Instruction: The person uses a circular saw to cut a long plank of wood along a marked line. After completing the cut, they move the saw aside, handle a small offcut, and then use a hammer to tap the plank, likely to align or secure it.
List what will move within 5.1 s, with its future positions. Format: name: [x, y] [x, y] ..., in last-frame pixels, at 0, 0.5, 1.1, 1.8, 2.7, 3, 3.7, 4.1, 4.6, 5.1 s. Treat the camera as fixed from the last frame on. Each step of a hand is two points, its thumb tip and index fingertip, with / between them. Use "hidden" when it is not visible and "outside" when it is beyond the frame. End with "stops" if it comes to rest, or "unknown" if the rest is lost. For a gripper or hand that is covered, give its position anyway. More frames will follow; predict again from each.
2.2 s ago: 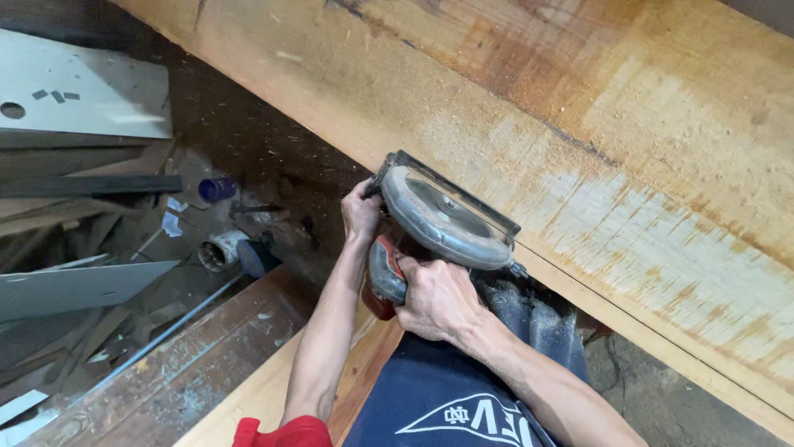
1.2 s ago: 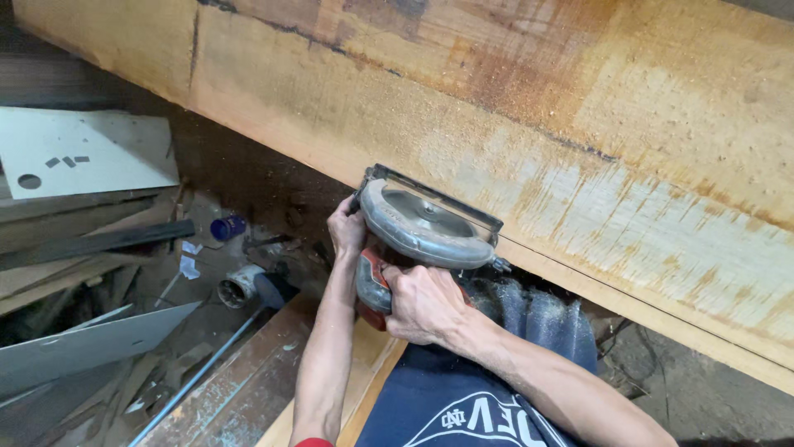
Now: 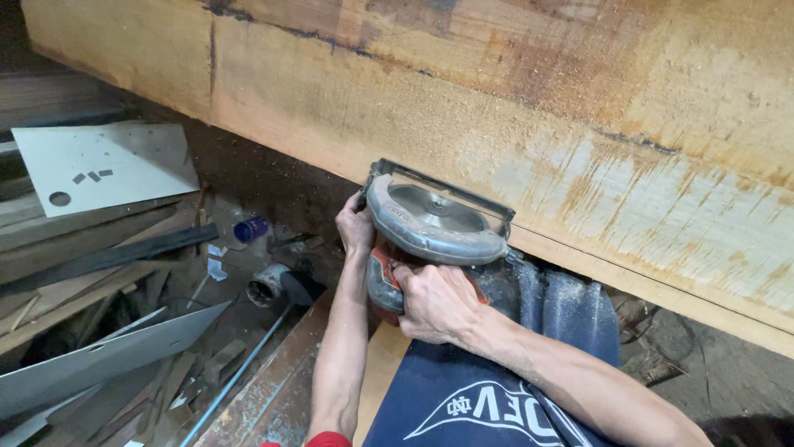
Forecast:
grey and red circular saw: [426, 233] [413, 228] [400, 219] [384, 214] [361, 203] [353, 200] [334, 192] [324, 187] [311, 182] [302, 181]
left hand: [372, 201]/[367, 189] [363, 196]/[358, 183] [350, 192]/[346, 180] [339, 186]/[336, 174] [318, 184]/[316, 166] [312, 179]/[310, 164] [297, 173]/[294, 158] [288, 171]/[287, 155] [279, 166]/[276, 150] [272, 160]/[271, 148]
right hand: [409, 309]/[405, 281] [400, 300]/[391, 271] [382, 290]/[373, 261] [362, 281]/[353, 252] [332, 268]/[326, 240] [321, 262]/[317, 238] [295, 252]/[291, 226] [282, 247]/[281, 220] [265, 238]/[265, 216] [249, 241]/[254, 210]

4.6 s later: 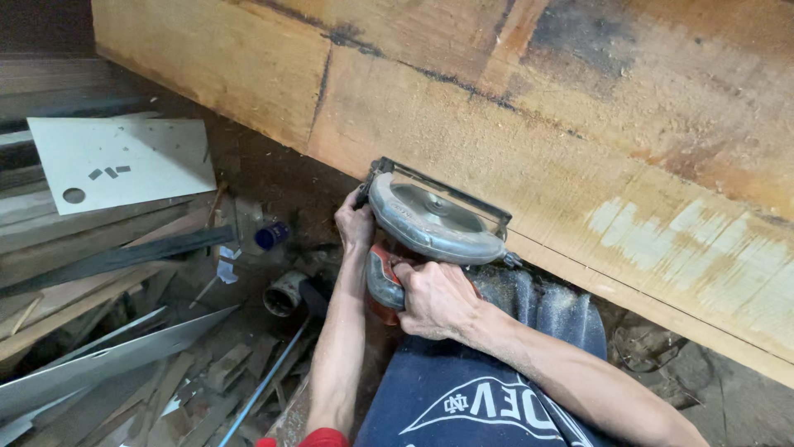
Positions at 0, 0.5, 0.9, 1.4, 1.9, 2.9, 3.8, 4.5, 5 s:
grey and red circular saw: [426, 231] [415, 229] [411, 226] [399, 220] [387, 215] [364, 204] [348, 197] [340, 195] [334, 192]
left hand: [370, 201]/[367, 184] [363, 194]/[360, 181] [361, 194]/[357, 180] [349, 191]/[348, 175] [340, 185]/[337, 171] [320, 176]/[319, 164] [310, 169]/[304, 156] [301, 164]/[295, 153] [296, 163]/[291, 152]
right hand: [409, 305]/[403, 277] [389, 306]/[390, 269] [377, 305]/[390, 270] [378, 292]/[376, 262] [346, 285]/[358, 255] [332, 266]/[329, 237] [316, 256]/[313, 227] [308, 252]/[306, 226] [300, 247]/[299, 221]

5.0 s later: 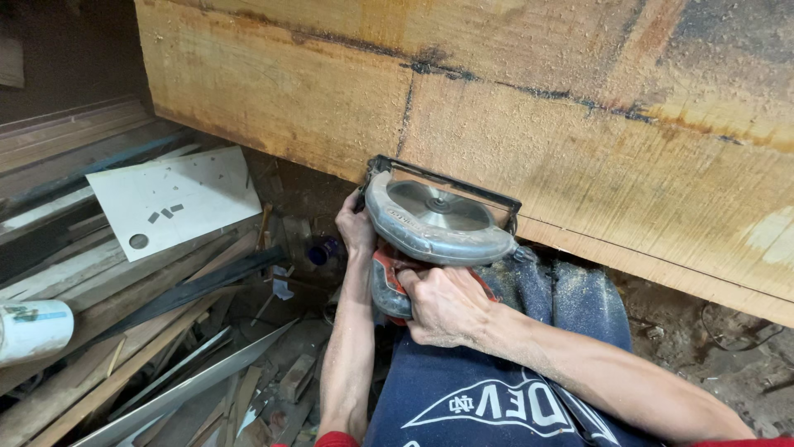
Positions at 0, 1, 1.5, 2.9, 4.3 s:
grey and red circular saw: [428, 233] [404, 224] [398, 220] [375, 211] [363, 204]
left hand: [372, 200]/[364, 188] [353, 193]/[347, 180] [349, 187]/[341, 177] [330, 185]/[325, 171] [319, 180]/[314, 165]
right hand: [423, 313]/[414, 282] [390, 302]/[382, 268] [379, 298]/[373, 266] [346, 284]/[339, 250] [334, 279]/[329, 249]

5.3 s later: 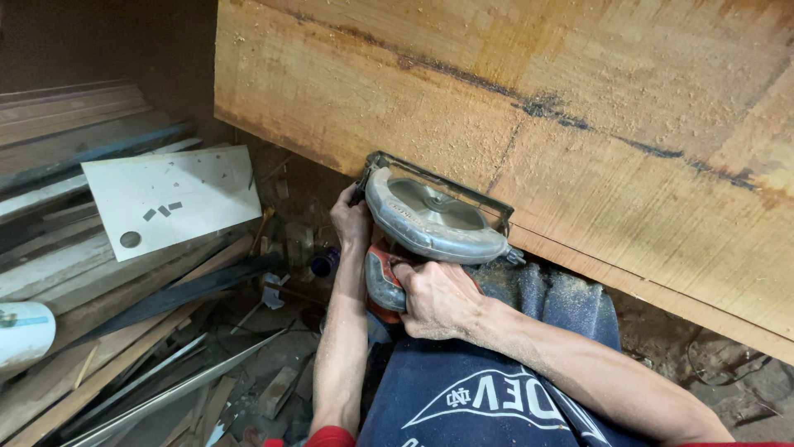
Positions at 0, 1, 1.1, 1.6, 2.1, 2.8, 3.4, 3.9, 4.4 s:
grey and red circular saw: [424, 231] [408, 224] [407, 224] [400, 221] [391, 216] [378, 209] [374, 210] [363, 204] [348, 197]
left hand: [366, 197]/[361, 182] [353, 192]/[348, 178] [352, 192]/[347, 178] [347, 188]/[341, 175] [339, 185]/[334, 171] [328, 181]/[325, 168] [326, 179]/[322, 167] [317, 175]/[312, 161] [305, 167]/[300, 155]
right hand: [414, 311]/[406, 279] [393, 299]/[386, 267] [392, 299]/[385, 269] [384, 293]/[376, 264] [369, 289]/[365, 259] [352, 279]/[345, 247] [350, 279]/[345, 249] [337, 274]/[332, 244] [316, 264]/[312, 233]

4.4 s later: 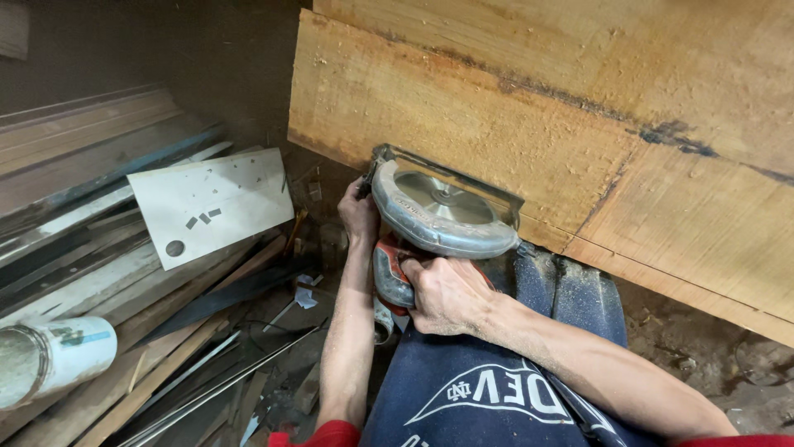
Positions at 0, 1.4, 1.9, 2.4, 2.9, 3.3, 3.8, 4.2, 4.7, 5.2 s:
grey and red circular saw: [433, 225] [410, 213] [403, 211] [389, 204] [380, 204] [370, 200] [355, 191] [345, 187] [321, 182] [316, 177]
left hand: [375, 188]/[369, 175] [342, 177]/[338, 163] [332, 183]/[321, 166] [320, 170]/[307, 160] [307, 162]/[298, 157] [299, 166]/[288, 156] [286, 157]/[274, 150] [278, 156]/[268, 150] [265, 148]/[259, 149] [257, 145]/[251, 143]
right hand: [424, 307]/[414, 272] [373, 285]/[368, 254] [358, 277]/[352, 247] [340, 268]/[334, 237] [317, 258]/[313, 229] [305, 256]/[300, 225] [283, 243]/[281, 216] [261, 241]/[268, 215] [247, 236]/[259, 212] [234, 237]/[241, 198]

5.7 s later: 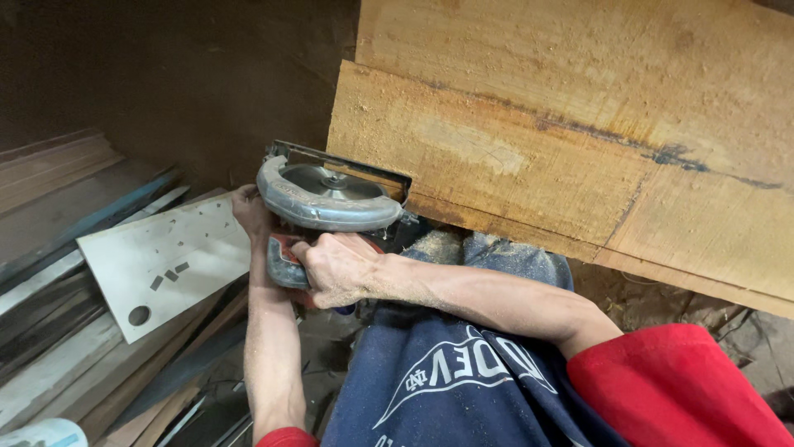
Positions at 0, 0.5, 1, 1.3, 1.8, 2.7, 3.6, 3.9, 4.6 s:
grey and red circular saw: [321, 214] [328, 210] [337, 224] [406, 194] [636, 57] [618, 99] stops
long narrow wood strip: [701, 283] [701, 283] [701, 283] [701, 283] [701, 283] [731, 295] [717, 301] [729, 293] outside
short narrow wood strip: [478, 220] [478, 220] [478, 220] [466, 217] [449, 214] [448, 214] [442, 236] [414, 234] [611, 396]
left hand: [260, 189]/[255, 186] [272, 189]/[257, 183] [249, 208]/[249, 192] [338, 190]/[364, 188] [383, 178]/[377, 174] [367, 173]/[367, 163] [342, 201]/[325, 201] [375, 211]/[359, 210] [615, 394]/[627, 364]
right hand: [305, 296]/[303, 255] [319, 295]/[305, 259] [373, 288]/[334, 268] [458, 283]/[428, 243] [614, 131]/[626, 69] [698, 293]/[677, 280] [641, 259]/[636, 255] [678, 256]/[669, 256] [745, 410]/[741, 396]

